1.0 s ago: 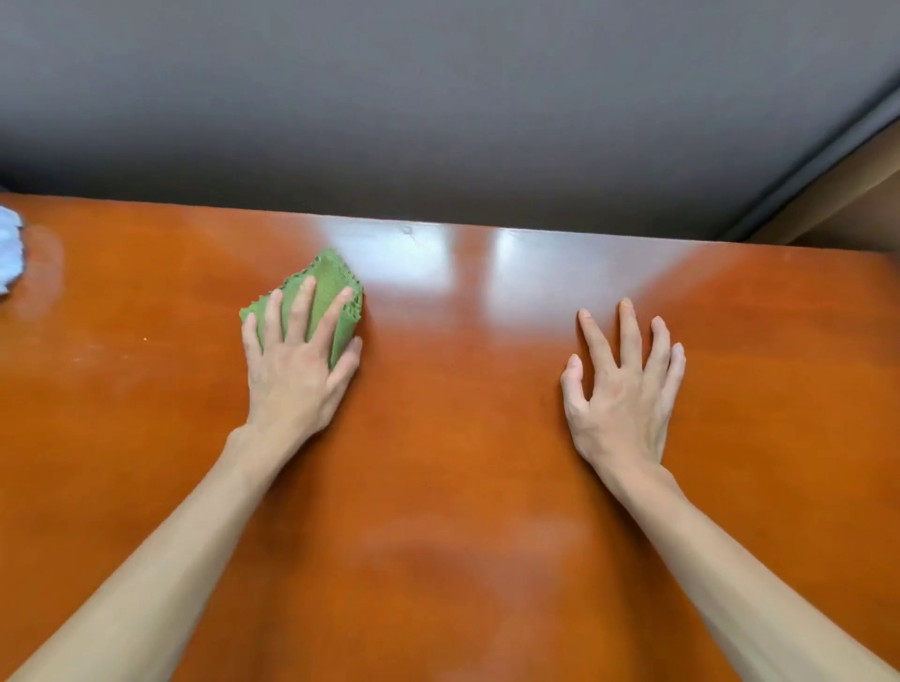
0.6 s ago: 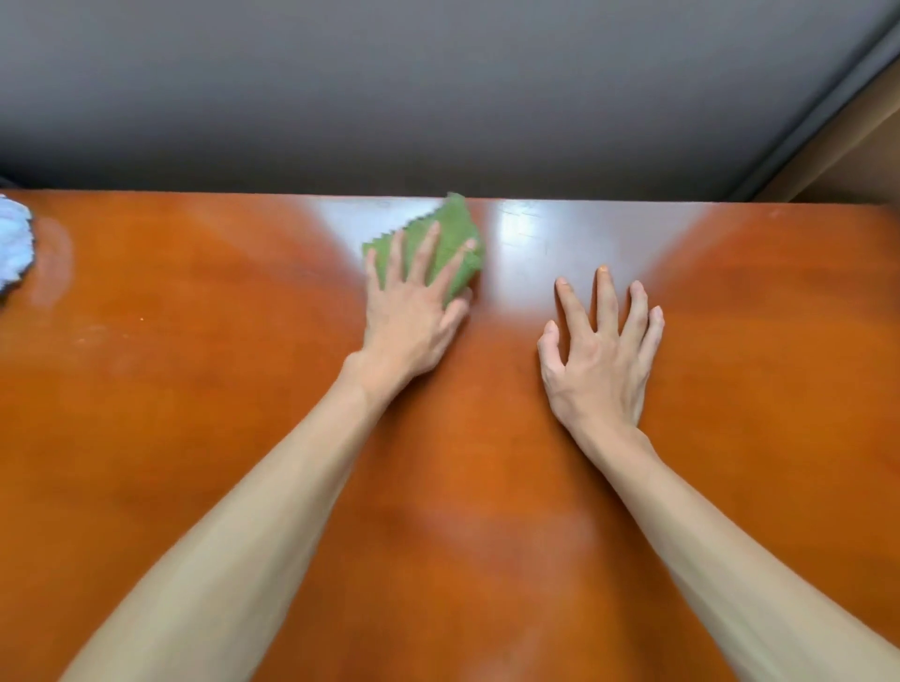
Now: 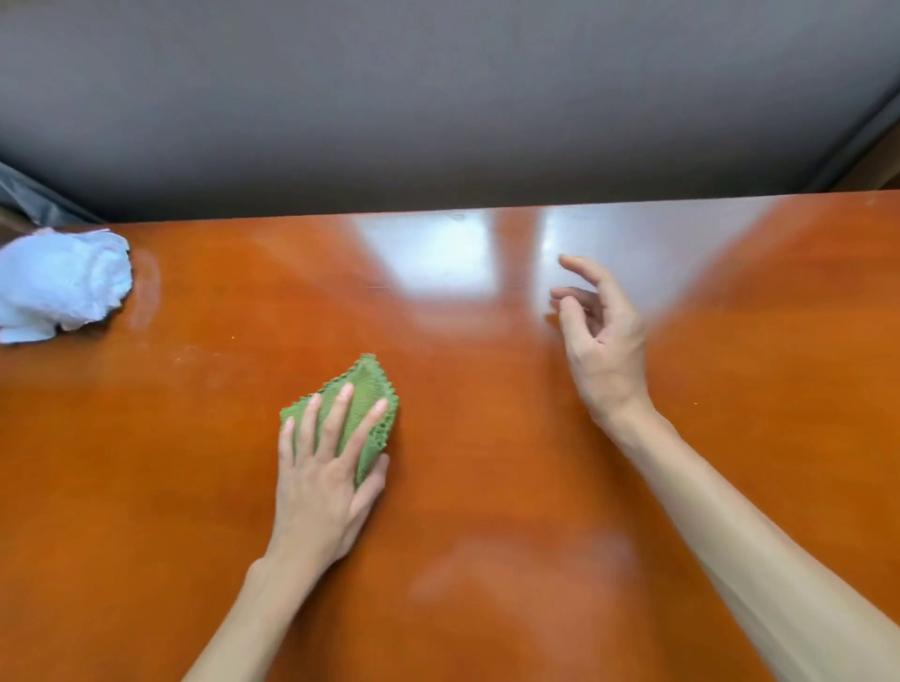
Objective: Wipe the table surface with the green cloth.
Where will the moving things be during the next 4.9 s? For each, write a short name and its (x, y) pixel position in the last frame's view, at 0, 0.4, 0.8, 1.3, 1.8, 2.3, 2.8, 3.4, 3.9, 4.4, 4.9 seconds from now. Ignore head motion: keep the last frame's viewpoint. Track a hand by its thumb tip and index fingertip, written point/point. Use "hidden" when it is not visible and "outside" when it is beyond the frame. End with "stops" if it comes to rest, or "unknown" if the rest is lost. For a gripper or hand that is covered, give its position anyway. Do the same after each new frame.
green cloth: (342, 418) (206, 302) (360, 298) (276, 261) (375, 634) (164, 352) (345, 467) (162, 382) (295, 502) (158, 305) (301, 418)
left hand: (382, 458)/(379, 406) (248, 320)/(234, 304) (380, 345)/(395, 297) (304, 299)/(303, 274) outside/(398, 608) (210, 377)/(204, 339) (367, 535)/(374, 456) (209, 396)/(199, 370) (330, 546)/(332, 481) (193, 331)/(197, 297) (298, 485)/(321, 413)
right hand: (573, 303)/(561, 262) (406, 355)/(396, 325) (410, 352)/(400, 320) (421, 349)/(411, 323) (441, 345)/(430, 313) (407, 405)/(409, 365) (411, 437)/(404, 397) (413, 439)/(409, 398) stops

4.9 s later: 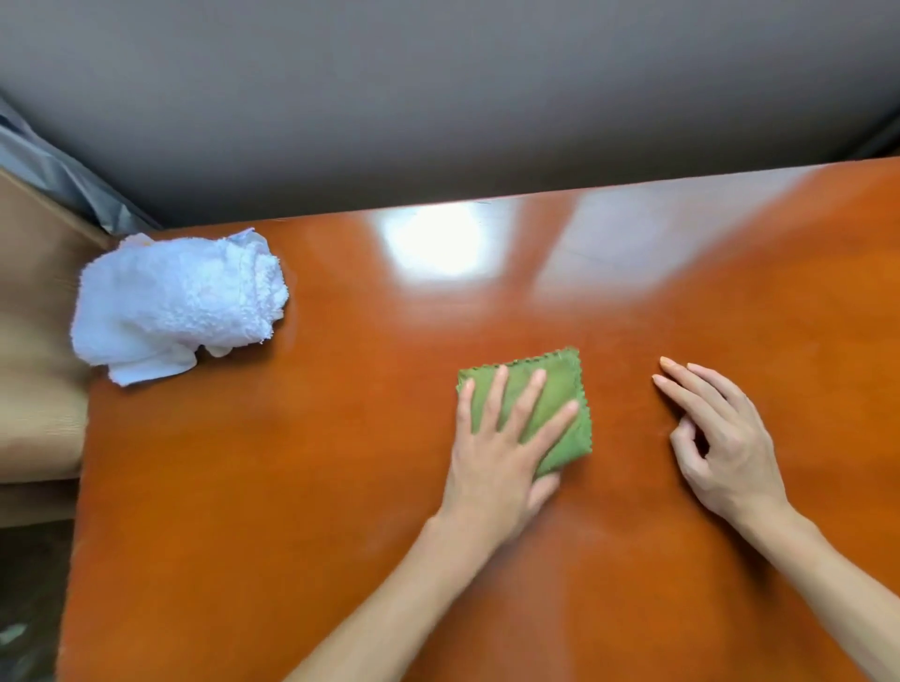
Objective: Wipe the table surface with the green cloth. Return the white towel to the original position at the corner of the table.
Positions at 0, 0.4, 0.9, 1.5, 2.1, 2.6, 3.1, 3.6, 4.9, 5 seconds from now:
green cloth: (526, 413) (354, 381) (427, 442) (453, 373) (175, 545) (220, 469) (134, 361) (280, 421) (234, 523) (190, 485)
white towel: (179, 302) (179, 302) (179, 302) (179, 302) (179, 302) (179, 302) (293, 263) (335, 212) (192, 271) (192, 274)
left hand: (542, 483)/(558, 404) (404, 417)/(393, 368) (467, 488)/(465, 423) (497, 414)/(490, 372) (225, 564)/(210, 506) (262, 496)/(256, 435) (176, 383)/(171, 345) (303, 464)/(310, 395) (268, 568)/(270, 480) (235, 515)/(230, 443)
right hand: (685, 415)/(659, 373) (690, 419)/(663, 376) (502, 396)/(485, 348) (618, 359)/(597, 320) (475, 377)/(472, 334) (129, 287)/(252, 220) (277, 239)/(301, 220) (347, 189)/(359, 180) (169, 249)/(237, 199) (176, 253)/(240, 197)

